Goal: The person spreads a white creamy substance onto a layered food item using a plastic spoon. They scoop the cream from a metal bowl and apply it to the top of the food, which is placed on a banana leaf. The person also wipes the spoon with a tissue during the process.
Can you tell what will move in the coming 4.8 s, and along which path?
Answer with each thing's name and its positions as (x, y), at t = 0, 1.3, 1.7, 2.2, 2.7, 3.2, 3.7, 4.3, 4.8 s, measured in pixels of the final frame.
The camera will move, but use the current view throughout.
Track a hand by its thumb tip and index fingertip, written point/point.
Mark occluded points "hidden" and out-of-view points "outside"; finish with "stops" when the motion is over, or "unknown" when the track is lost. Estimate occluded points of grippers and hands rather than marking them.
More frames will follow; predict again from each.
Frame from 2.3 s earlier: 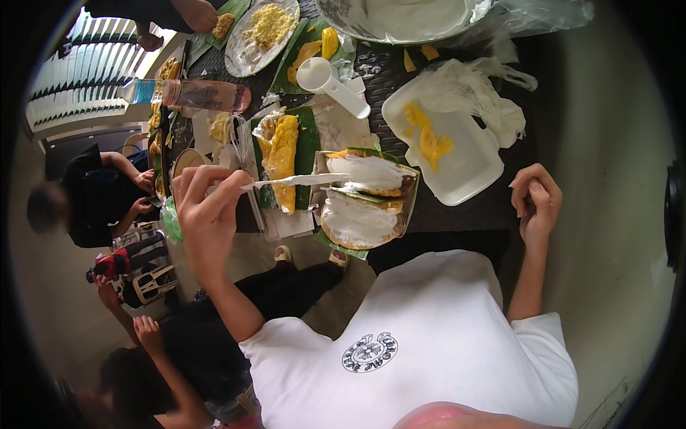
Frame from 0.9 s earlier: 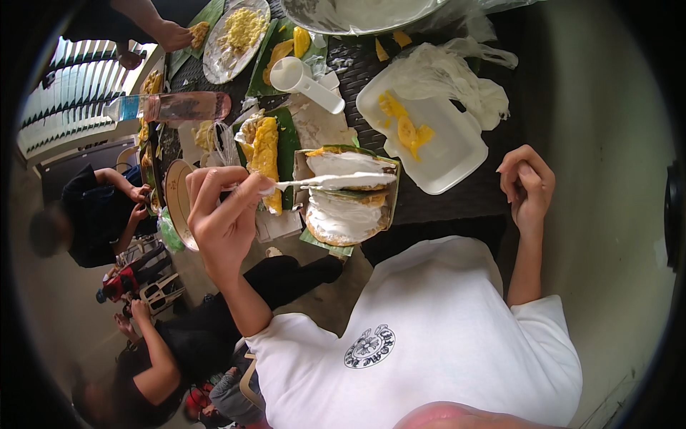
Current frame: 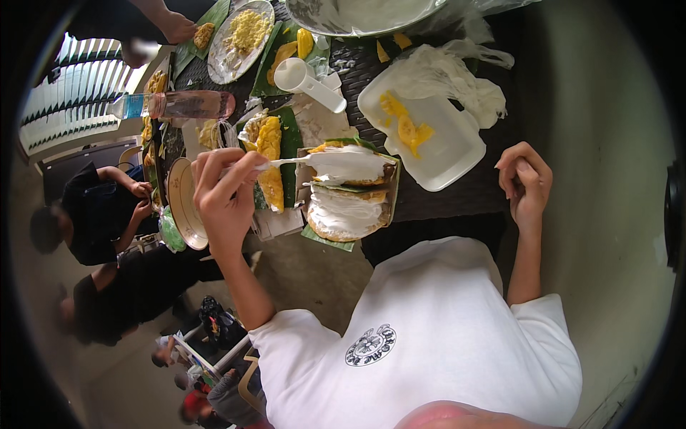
white plastic spatula: (316, 160) (242, 145) (218, 105) (239, 108) (252, 81) (223, 176) (247, 137) (349, 96) (321, 10)
left hand: (259, 169)/(259, 156) (203, 167)/(199, 161) (195, 142)/(195, 135) (230, 150)/(223, 140) (241, 128)/(229, 118) (233, 220)/(219, 215) (235, 198)/(226, 182) (262, 109)/(286, 102) (236, 39)/(258, 38)

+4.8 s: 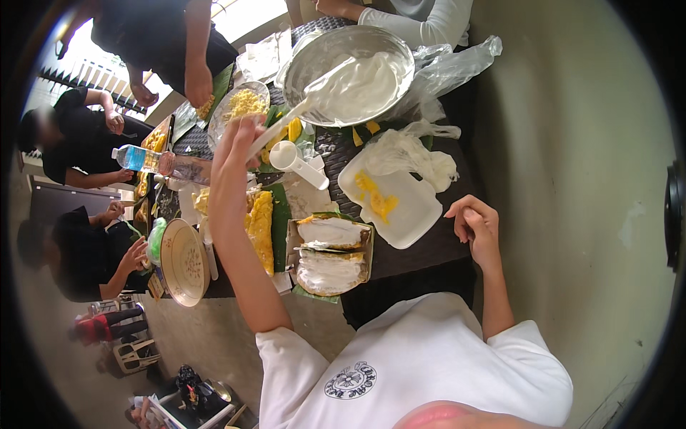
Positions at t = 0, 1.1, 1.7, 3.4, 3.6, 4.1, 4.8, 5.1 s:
plastic bag of white cream: (418, 156) (413, 143) (359, 163) (281, 183) (289, 209) (261, 204) stops
left hand: (248, 123)/(261, 123) (340, 313)/(347, 294) (384, 335)/(401, 328) (249, 185)/(251, 163) (276, 227)/(265, 153) (245, 205)/(257, 173) (224, 188)/(265, 169) (222, 198)/(276, 175)
right hand: (467, 209)/(452, 217) (426, 149)/(435, 142) (372, 172)/(380, 164) (300, 189)/(291, 177) (292, 196)/(287, 188) (298, 159)/(274, 192) (280, 221)/(293, 200) (283, 214)/(315, 200)

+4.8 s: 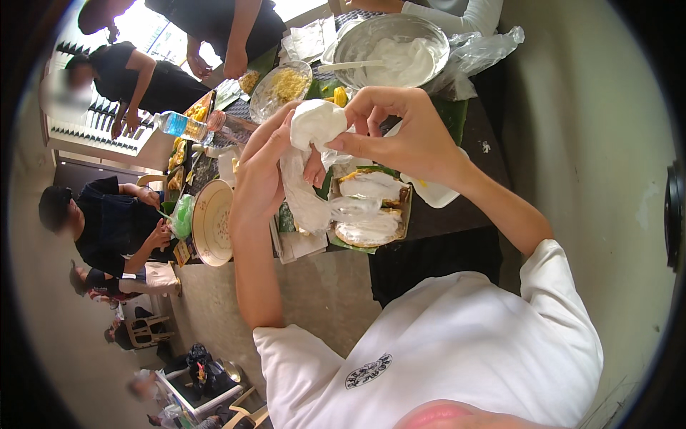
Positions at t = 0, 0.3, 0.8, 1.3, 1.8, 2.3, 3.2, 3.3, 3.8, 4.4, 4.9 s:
plastic bag of white cream: (311, 139) (315, 140) (260, 163) (320, 165) (341, 168) (340, 178) (347, 180) (348, 182) (349, 184) stops
left hand: (289, 116)/(325, 107) (288, 121)/(335, 112) (260, 153)/(265, 146) (329, 168)/(333, 155) (345, 176)/(344, 149) (337, 185)/(341, 166) (339, 187)/(351, 169) (338, 189)/(352, 171) (348, 191)/(350, 175) (334, 189)/(350, 174) (337, 193)/(353, 179)
right hand: (338, 147)/(349, 133) (339, 145)/(369, 134) (473, 178)/(491, 182) (491, 188)/(499, 190) (498, 194)/(500, 193) (497, 195)/(496, 193) stops

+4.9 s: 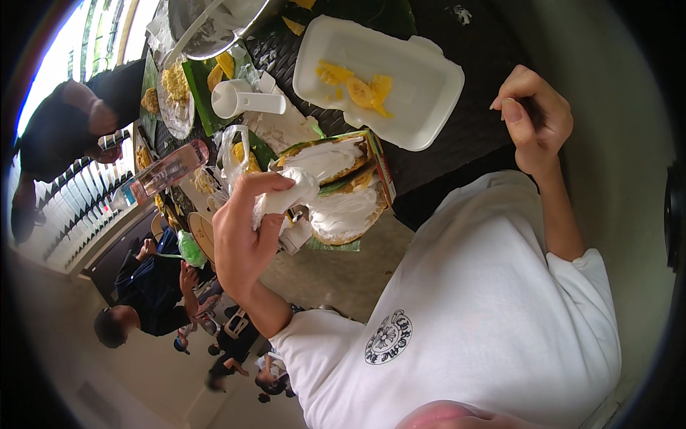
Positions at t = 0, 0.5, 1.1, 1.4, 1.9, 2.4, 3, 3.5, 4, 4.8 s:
plastic bag of white cream: (281, 195) (274, 194) (269, 197) (266, 198) (267, 199) (264, 200) (269, 196) (262, 202) (267, 204) (255, 194)
left hand: (274, 206)/(279, 181) (266, 205)/(271, 182) (266, 206)/(270, 186) (263, 207)/(264, 187) (258, 212)/(264, 190) (255, 212)/(261, 189) (262, 207)/(268, 187) (252, 213)/(261, 193) (259, 212)/(265, 197) (266, 201)/(255, 174)

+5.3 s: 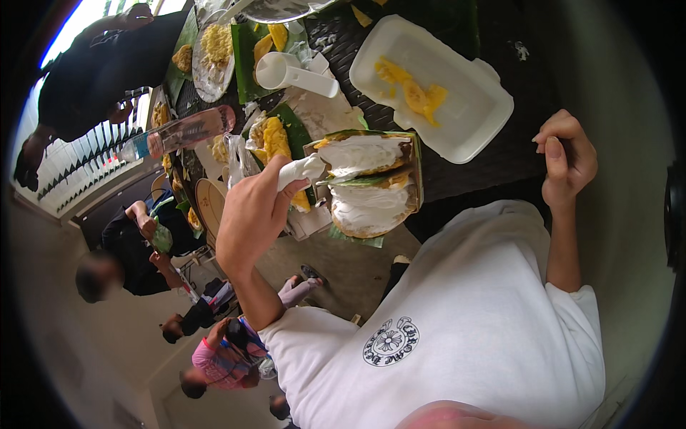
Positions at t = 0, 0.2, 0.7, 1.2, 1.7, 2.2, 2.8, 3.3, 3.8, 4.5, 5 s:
plastic bag of white cream: (297, 171) (297, 171) (299, 173) (297, 177) (293, 177) (291, 179) (301, 175) (304, 171) (318, 167) (348, 171) (309, 178)
left hand: (302, 181)/(290, 175) (304, 183)/(292, 176) (305, 186)/(297, 171) (297, 192)/(290, 171) (297, 187)/(289, 177) (292, 191)/(286, 187) (300, 186)/(294, 175) (305, 181)/(297, 172) (316, 178)/(314, 157) (336, 185)/(334, 167) (303, 187)/(301, 178)

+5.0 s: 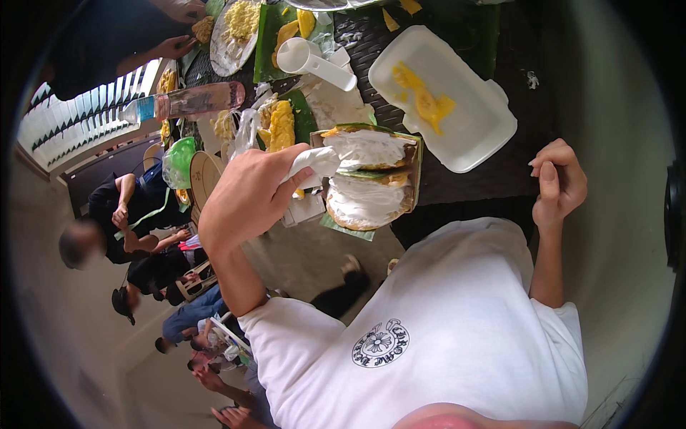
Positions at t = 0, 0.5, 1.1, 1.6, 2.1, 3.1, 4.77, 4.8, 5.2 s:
plastic bag of white cream: (313, 163) (285, 157) (295, 161) (285, 163) (247, 177) (312, 249) (492, 212) (497, 210) (518, 177)
left hand: (306, 171)/(305, 162) (293, 159)/(285, 161) (305, 161)/(297, 166) (297, 159)/(296, 159) (255, 184)/(254, 169) (397, 198)/(426, 184) (433, 250)/(427, 244) (435, 247)/(429, 241) (427, 246)/(421, 241)
right hand: (546, 162)/(539, 162) (546, 159)/(540, 155) (545, 164)/(541, 155) (546, 163)/(542, 155) (543, 150)/(538, 145) (538, 141)/(535, 135) (541, 241)/(545, 220) (542, 242)/(547, 219) (537, 180)/(540, 171)

